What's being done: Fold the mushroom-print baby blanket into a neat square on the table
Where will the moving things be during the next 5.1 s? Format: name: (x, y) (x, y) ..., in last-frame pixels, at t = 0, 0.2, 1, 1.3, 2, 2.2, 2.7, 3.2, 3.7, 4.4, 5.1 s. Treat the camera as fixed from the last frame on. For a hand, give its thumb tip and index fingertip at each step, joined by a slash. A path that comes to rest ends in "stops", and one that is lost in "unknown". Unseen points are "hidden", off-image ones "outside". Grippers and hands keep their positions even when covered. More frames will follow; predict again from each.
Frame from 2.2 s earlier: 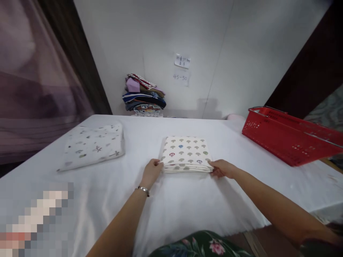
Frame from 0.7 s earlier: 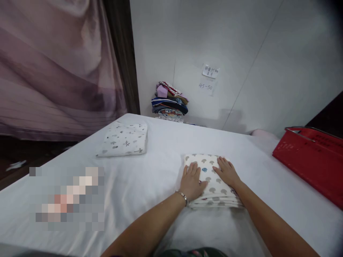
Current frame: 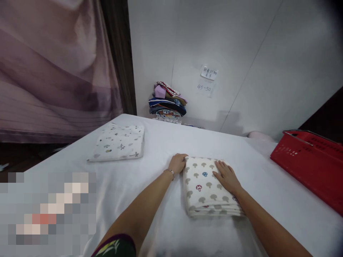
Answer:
mushroom-print baby blanket: (210, 184) (209, 184) (210, 183) (211, 184) (215, 184) (216, 185) (222, 184) (201, 197) (190, 192) stops
left hand: (184, 162)/(188, 157) (181, 160)/(186, 157) (203, 182)/(198, 167) (203, 181)/(198, 167) (185, 200)/(199, 193) (186, 200)/(203, 197) (191, 192)/(204, 184) (177, 167)/(179, 160) (166, 163)/(164, 163) (165, 165)/(161, 159) (165, 166)/(166, 160)
right hand: (215, 173)/(215, 163) (215, 173)/(214, 163) (216, 168)/(217, 159) (223, 164)/(224, 159) (243, 189)/(240, 184) (247, 187)/(244, 180) (259, 188)/(251, 177) (226, 155)/(224, 164) (202, 158)/(202, 161) (204, 160)/(204, 155) (201, 158)/(200, 157)

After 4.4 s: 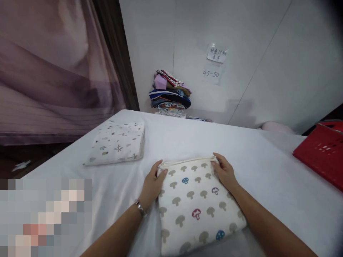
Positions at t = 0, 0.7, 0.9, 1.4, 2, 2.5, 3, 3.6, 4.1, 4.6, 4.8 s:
mushroom-print baby blanket: (197, 202) (199, 201) (199, 201) (199, 200) (192, 202) (193, 201) (196, 199) (197, 202) (202, 149) (186, 184) (188, 187)
left hand: (167, 170)/(163, 161) (167, 171)/(169, 163) (167, 169)/(169, 164) (166, 166)/(166, 166) (166, 166)/(164, 170) (166, 166)/(163, 170) (166, 165)/(163, 161) (162, 168)/(161, 159) (151, 172)/(158, 141) (151, 223)/(168, 205) (158, 219)/(164, 206)
right hand: (213, 162)/(213, 155) (210, 160)/(208, 157) (209, 162)/(207, 160) (208, 160)/(208, 161) (186, 177)/(187, 162) (205, 161)/(206, 154) (206, 163)/(207, 161) (214, 159)/(210, 149) (244, 158)/(242, 140) (225, 207)/(215, 198) (224, 212)/(215, 198)

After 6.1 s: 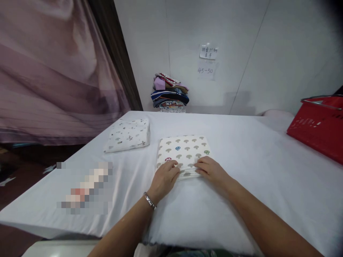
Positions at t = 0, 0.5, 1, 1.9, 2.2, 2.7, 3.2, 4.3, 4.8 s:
left hand: (178, 172)/(179, 172) (180, 173)/(182, 169) (177, 168)/(178, 171) (180, 172)/(181, 172) (178, 173)/(182, 167) (177, 175)/(177, 172) (176, 175)/(176, 169) (177, 180)/(177, 175) (178, 177)/(179, 172)
right hand: (197, 170)/(194, 168) (198, 167)/(196, 170) (198, 168)/(195, 167) (201, 171)/(198, 171) (203, 171)/(201, 172) (206, 172)/(201, 171) (209, 170)/(202, 167) (223, 170)/(217, 167) (217, 173)/(212, 166)

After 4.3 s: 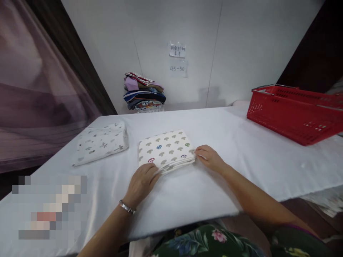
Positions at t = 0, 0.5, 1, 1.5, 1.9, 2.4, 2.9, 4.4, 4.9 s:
left hand: (158, 175)/(158, 170) (160, 172)/(160, 167) (158, 175)/(160, 168) (152, 181)/(158, 171) (133, 177)/(136, 175) (139, 171)/(140, 174) (144, 160)/(137, 153) (142, 132)/(140, 136) (141, 139)/(138, 140)
right hand: (199, 156)/(194, 155) (195, 160)/(189, 155) (196, 160)/(190, 157) (197, 160)/(190, 158) (182, 161)/(176, 151) (173, 164)/(167, 152) (169, 148)/(167, 140) (177, 127)/(179, 123) (176, 131)/(176, 124)

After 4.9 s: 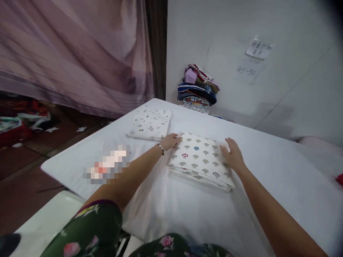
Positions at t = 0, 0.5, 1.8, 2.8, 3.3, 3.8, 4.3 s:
left hand: (183, 138)/(178, 136) (170, 169)/(170, 167) (171, 166)/(172, 165) (173, 172)/(171, 169) (169, 173)/(170, 168) (169, 174)/(170, 158) (169, 173)/(174, 163)
right hand: (222, 148)/(225, 140) (202, 164)/(198, 158) (178, 170)/(178, 166) (182, 166)/(181, 167) (181, 169)/(177, 164) (177, 170)/(174, 166) (210, 175)/(210, 163)

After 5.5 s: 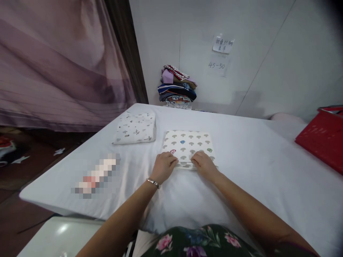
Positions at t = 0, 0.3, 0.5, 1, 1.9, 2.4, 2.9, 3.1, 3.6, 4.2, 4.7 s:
left hand: (177, 160)/(178, 162) (176, 162)/(177, 165) (178, 165)/(178, 163) (177, 166)/(177, 166) (184, 159)/(184, 149) (184, 142)/(179, 134) (172, 140)/(168, 135) (170, 147)/(163, 144) (164, 144)/(157, 141) (203, 168)/(204, 166) (202, 168)/(204, 167)
right hand: (193, 159)/(192, 163) (193, 162)/(192, 166) (191, 165)/(191, 166) (192, 165)/(191, 168) (194, 143)/(197, 135) (195, 145)/(199, 138) (215, 144)/(215, 139) (217, 154)/(217, 150) (209, 162)/(207, 160) (206, 170)/(206, 172) (205, 170)/(207, 171)

